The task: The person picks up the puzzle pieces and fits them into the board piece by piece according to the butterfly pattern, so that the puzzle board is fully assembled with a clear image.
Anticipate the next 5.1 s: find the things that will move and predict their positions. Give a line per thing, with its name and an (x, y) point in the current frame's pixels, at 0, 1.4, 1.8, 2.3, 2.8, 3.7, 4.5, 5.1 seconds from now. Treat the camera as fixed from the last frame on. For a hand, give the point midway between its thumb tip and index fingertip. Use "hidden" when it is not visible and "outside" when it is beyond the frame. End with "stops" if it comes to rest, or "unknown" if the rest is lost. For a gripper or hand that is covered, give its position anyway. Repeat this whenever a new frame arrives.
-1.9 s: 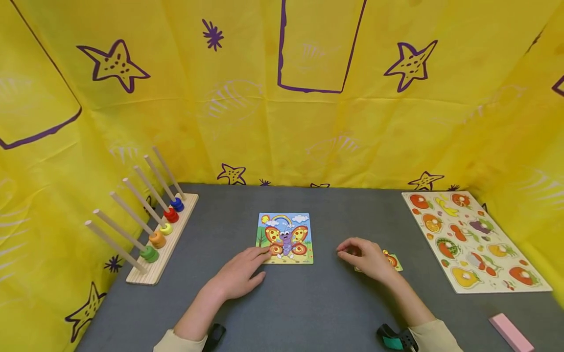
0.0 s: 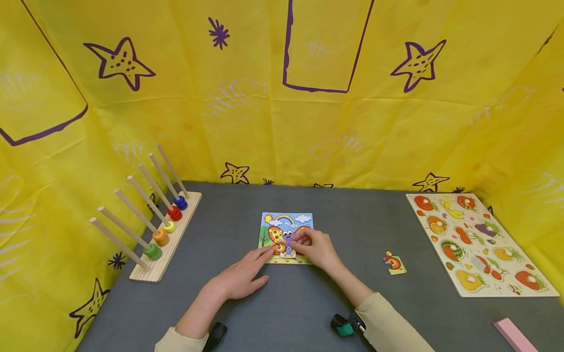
puzzle piece with orange butterfly wing: (394, 263) (394, 263) (394, 263) (394, 263) (395, 261) (365, 258) (312, 246) (304, 250)
left hand: (269, 264) (274, 263) (283, 265) stops
right hand: (289, 245) (288, 252) (294, 252) (344, 254) (390, 261) (365, 253) (313, 242) (305, 248)

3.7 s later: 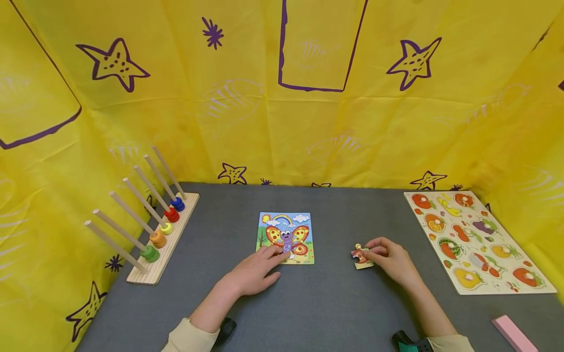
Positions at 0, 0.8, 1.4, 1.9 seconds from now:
puzzle piece with orange butterfly wing: (362, 257) (309, 246) (301, 250) (301, 251)
right hand: (363, 252) (310, 242) (303, 248) (301, 248)

